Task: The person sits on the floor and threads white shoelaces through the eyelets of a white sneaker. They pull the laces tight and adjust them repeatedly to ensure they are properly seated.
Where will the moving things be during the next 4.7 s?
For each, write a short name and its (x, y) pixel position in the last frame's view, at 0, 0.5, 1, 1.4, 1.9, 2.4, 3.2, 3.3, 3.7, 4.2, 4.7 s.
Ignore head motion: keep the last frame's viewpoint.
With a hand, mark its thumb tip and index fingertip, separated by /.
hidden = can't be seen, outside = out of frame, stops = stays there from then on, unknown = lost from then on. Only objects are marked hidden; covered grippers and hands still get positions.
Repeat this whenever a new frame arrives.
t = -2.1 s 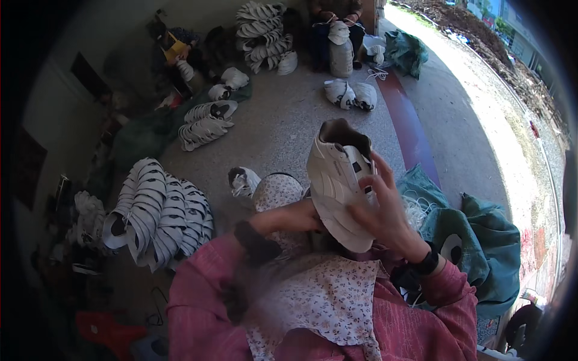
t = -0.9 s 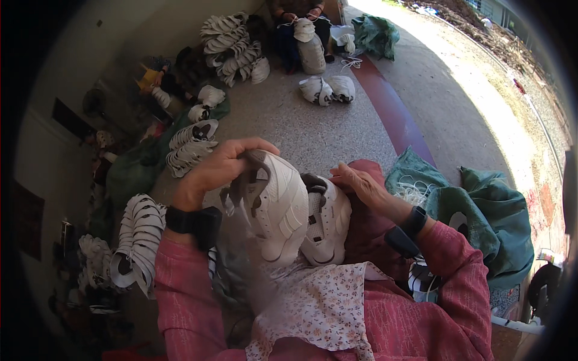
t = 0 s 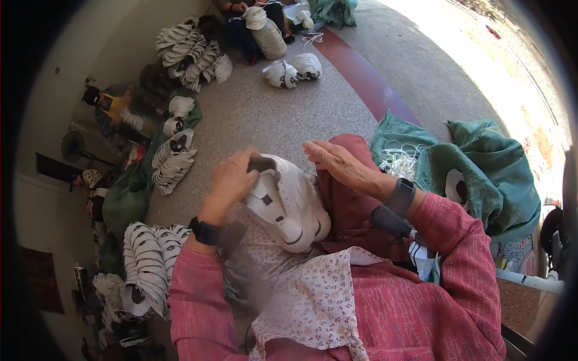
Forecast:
white sneaker upper: (284, 203) (294, 223) (299, 211) (295, 215) (300, 213) (298, 211) (285, 213) stops
flat white shoelace: hidden hidden hidden hidden hidden (413, 202) (283, 228) (299, 217) (318, 202) (310, 211) (310, 255)
small bunch of white shoelaces: hidden hidden hidden hidden hidden hidden (322, 237) (323, 239) (295, 256) stops
left hand: (253, 170)/(254, 156) (270, 187)/(261, 168) (274, 197)/(268, 179) (298, 217)/(275, 174) (301, 187)/(289, 167) (290, 200)/(288, 177) (250, 288)/(267, 275) (236, 288)/(247, 288) (201, 260)/(214, 275) (173, 251)/(180, 261) (146, 284)/(149, 277)
right hand: (310, 146)/(305, 148) (273, 184)/(269, 172) (300, 171)/(295, 165) (361, 133)/(353, 130) (415, 195)/(414, 188) (416, 205)/(417, 210) (416, 89)/(386, 98) (425, 81)/(409, 79) (465, 105)/(460, 104) (493, 123)/(498, 132) (509, 134)/(507, 133)

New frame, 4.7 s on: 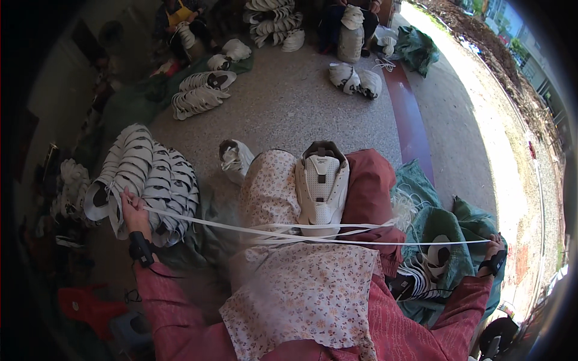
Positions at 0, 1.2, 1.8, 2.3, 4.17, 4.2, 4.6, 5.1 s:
flat white shoelace: (316, 239) (321, 201) (323, 202) (324, 202) (318, 197) (318, 197) (315, 199) (321, 199)
left hand: (120, 190)/(126, 184) (313, 202)/(313, 194) (315, 206)/(320, 198) (316, 207)/(319, 202) (315, 206)/(313, 197) (315, 206)/(313, 196) (278, 190)/(275, 185) (194, 156)/(200, 155)
right hand: (503, 231)/(501, 229) (334, 206)/(334, 202) (336, 209)/(336, 205) (334, 206)/(335, 205) (329, 206)/(324, 198) (329, 206)/(324, 197) (341, 203)/(338, 196) (474, 191)/(468, 195)

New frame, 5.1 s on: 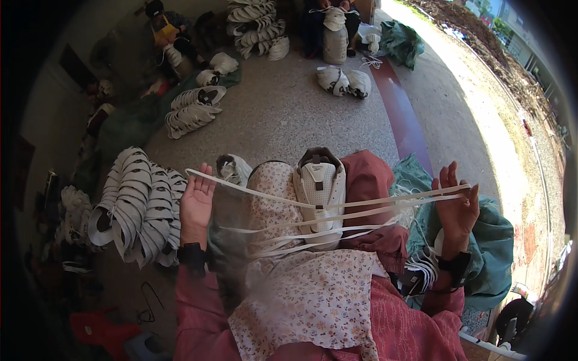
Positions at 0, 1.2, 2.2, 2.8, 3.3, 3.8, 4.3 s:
flat white shoelace: (320, 207) (314, 208) (327, 209) (327, 208) (326, 208) (322, 189) (312, 193)
left hand: (191, 175)/(197, 173) (103, 224)/(104, 224) (323, 207)/(325, 201) (323, 208)/(326, 203) (326, 201)/(329, 194) (285, 155)/(286, 151) (275, 188)/(275, 178)
right hand: (473, 181)/(467, 186) (473, 211)/(472, 205) (340, 211)/(342, 210) (337, 209)/(340, 199) (338, 211)/(336, 195) (336, 209)/(343, 198) (325, 203)/(328, 201)

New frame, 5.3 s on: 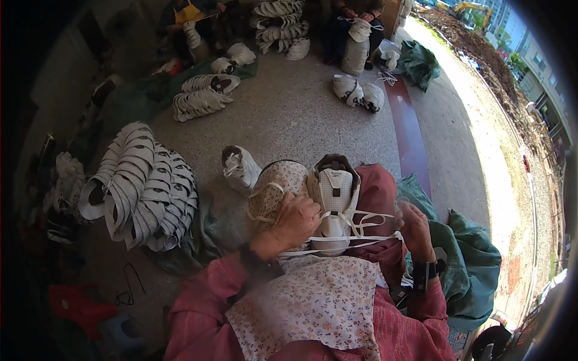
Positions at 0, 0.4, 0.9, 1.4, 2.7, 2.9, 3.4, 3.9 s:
flat white shoelace: (341, 216) (343, 215) (327, 209) (324, 213) (357, 205) (355, 211) (351, 217) (342, 215)
left hand: (320, 215)/(313, 217) (322, 217)/(317, 215) (315, 216)/(323, 200) (317, 215)/(316, 205) (326, 218)/(323, 209) (335, 219)/(333, 206) (335, 213)/(325, 215) (202, 147)/(215, 164)
right hand: (408, 203)/(401, 203) (402, 208)/(395, 209) (341, 206)/(336, 204) (329, 210)/(324, 210) (454, 148)/(445, 146) (427, 173)/(419, 171) (373, 224)/(375, 220) (416, 222)/(410, 234)

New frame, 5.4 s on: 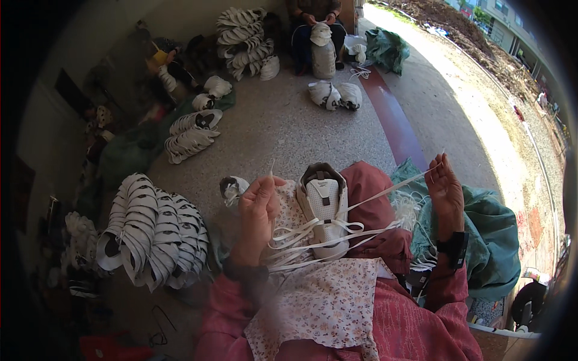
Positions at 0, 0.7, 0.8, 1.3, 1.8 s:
left hand: (270, 179)/(283, 183) (295, 171)/(305, 167) (297, 171)/(306, 165) (304, 171)/(310, 169) (307, 180)/(310, 179)
right hand: (449, 161)/(442, 156) (332, 169)/(325, 160) (323, 169)/(318, 158) (320, 167)/(315, 161) (317, 174)/(312, 171)

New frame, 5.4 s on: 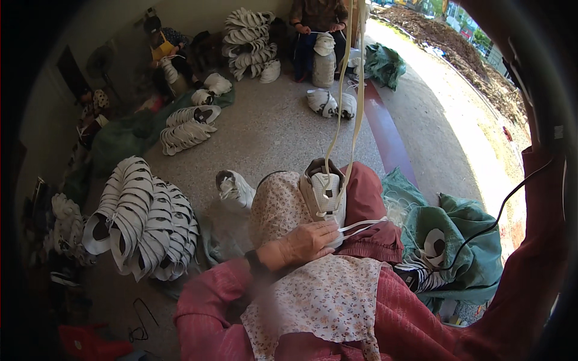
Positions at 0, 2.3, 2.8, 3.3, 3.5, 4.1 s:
white sneaker upper: (325, 197) (325, 194) (337, 210) (328, 232) (325, 196) (316, 204)
flat white shoelace: hidden (321, 177) (368, 190) (394, 192) (328, 132) (330, 207)
left hand: (328, 250)/(335, 233) (302, 134)/(304, 151) (392, 171)/(371, 197) (458, 145)/(421, 190) (330, 54)/(330, 124) (171, 210)/(182, 215)

